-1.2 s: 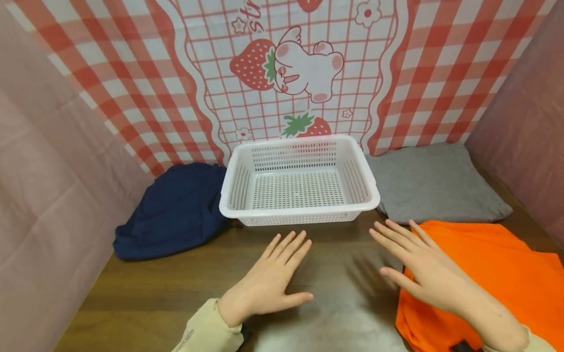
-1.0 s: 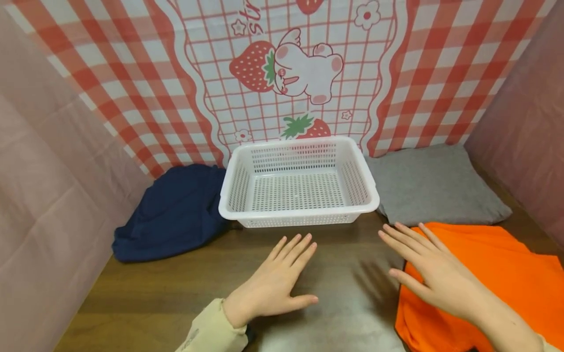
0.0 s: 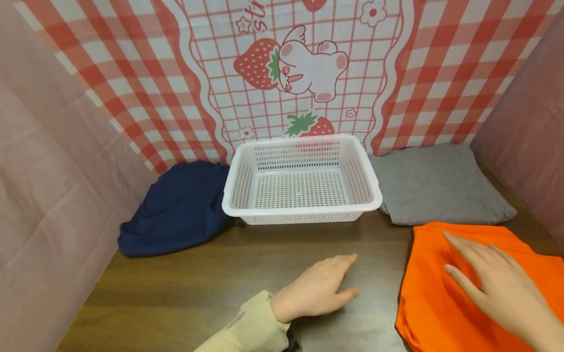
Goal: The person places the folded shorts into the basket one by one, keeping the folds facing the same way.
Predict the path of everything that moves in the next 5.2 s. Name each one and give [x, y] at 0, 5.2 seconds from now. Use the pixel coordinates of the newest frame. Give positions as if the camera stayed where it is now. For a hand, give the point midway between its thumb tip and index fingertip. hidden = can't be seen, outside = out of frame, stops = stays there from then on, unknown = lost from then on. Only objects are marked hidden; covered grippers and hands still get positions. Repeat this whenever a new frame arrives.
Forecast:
orange folded shorts: [491, 293] [427, 299]
left hand: [362, 270] [397, 283]

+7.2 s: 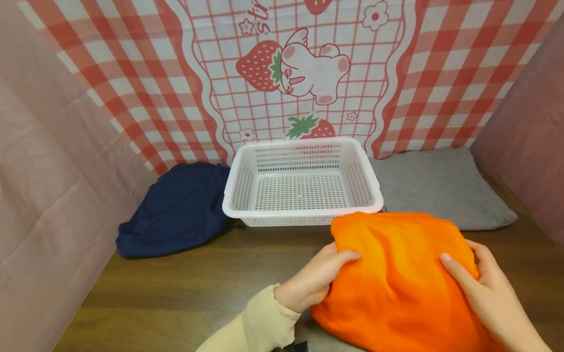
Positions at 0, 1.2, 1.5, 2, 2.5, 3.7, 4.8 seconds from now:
orange folded shorts: [402, 277] [383, 249] [373, 245] [368, 241] [357, 236] [348, 232] [338, 212]
left hand: [369, 250] [348, 231] [341, 225] [337, 221] [325, 213] [311, 203] [302, 184]

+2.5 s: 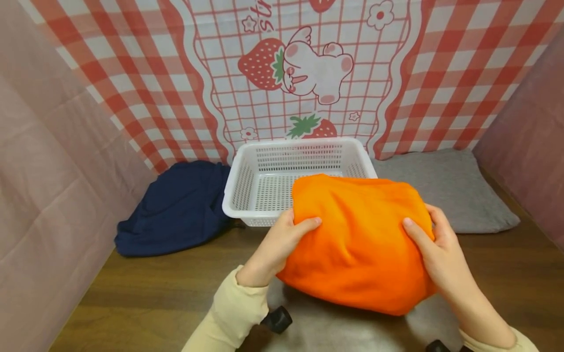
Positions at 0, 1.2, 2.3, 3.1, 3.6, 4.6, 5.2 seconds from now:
orange folded shorts: [360, 239] [350, 234] [340, 213] [332, 199] [327, 190] [320, 174] [315, 167]
left hand: [327, 215] [313, 204] [304, 185] [295, 173] [290, 163] [283, 149] [278, 140]
right hand: [410, 213] [406, 202] [386, 176] [374, 161] [367, 152] [362, 135] [358, 128]

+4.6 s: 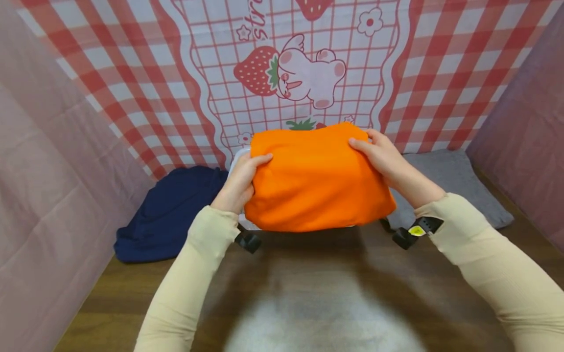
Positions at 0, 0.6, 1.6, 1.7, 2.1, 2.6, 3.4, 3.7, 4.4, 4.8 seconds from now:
orange folded shorts: [316, 176] [310, 169] [308, 167] [307, 168] [302, 175] [299, 179] [299, 184] stops
left hand: [279, 152] [273, 144] [274, 146] [273, 147] [270, 156] [271, 162] [272, 165] [271, 167] [273, 165] [271, 175]
right hand: [355, 138] [351, 131] [347, 130] [345, 131] [339, 143] [336, 151] [335, 158] [336, 162] [338, 160] [336, 164]

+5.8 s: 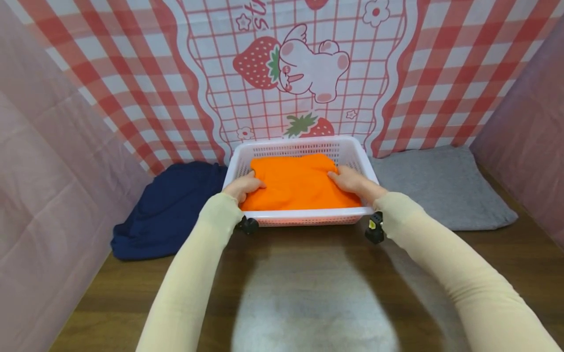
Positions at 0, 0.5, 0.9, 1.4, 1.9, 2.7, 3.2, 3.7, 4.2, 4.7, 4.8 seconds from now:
left hand: [265, 179] [261, 179] [267, 175] [271, 183] [280, 192] [278, 200] [272, 206] [274, 203] [276, 209] [276, 202] [276, 199]
right hand: [334, 173] [336, 174] [334, 170] [338, 176] [322, 181] [325, 191] [331, 203] [338, 204] [342, 209] [337, 199] [337, 198]

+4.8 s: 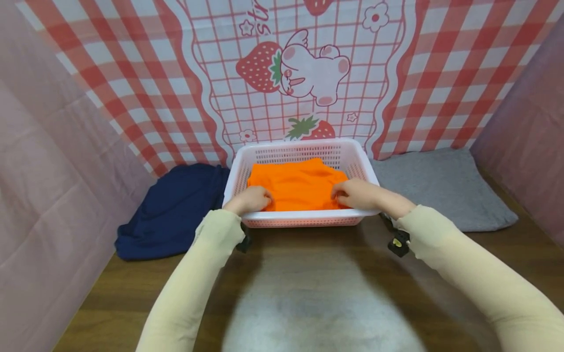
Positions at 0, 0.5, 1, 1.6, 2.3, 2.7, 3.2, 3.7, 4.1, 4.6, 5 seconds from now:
left hand: [278, 200] [280, 192] [290, 187] [311, 191] [343, 206] [359, 218] [378, 235] [391, 238] [389, 234] [394, 225] [398, 216]
right hand: [338, 199] [340, 195] [346, 190] [363, 187] [391, 190] [404, 193] [421, 195] [438, 193] [452, 195] [469, 191] [485, 194]

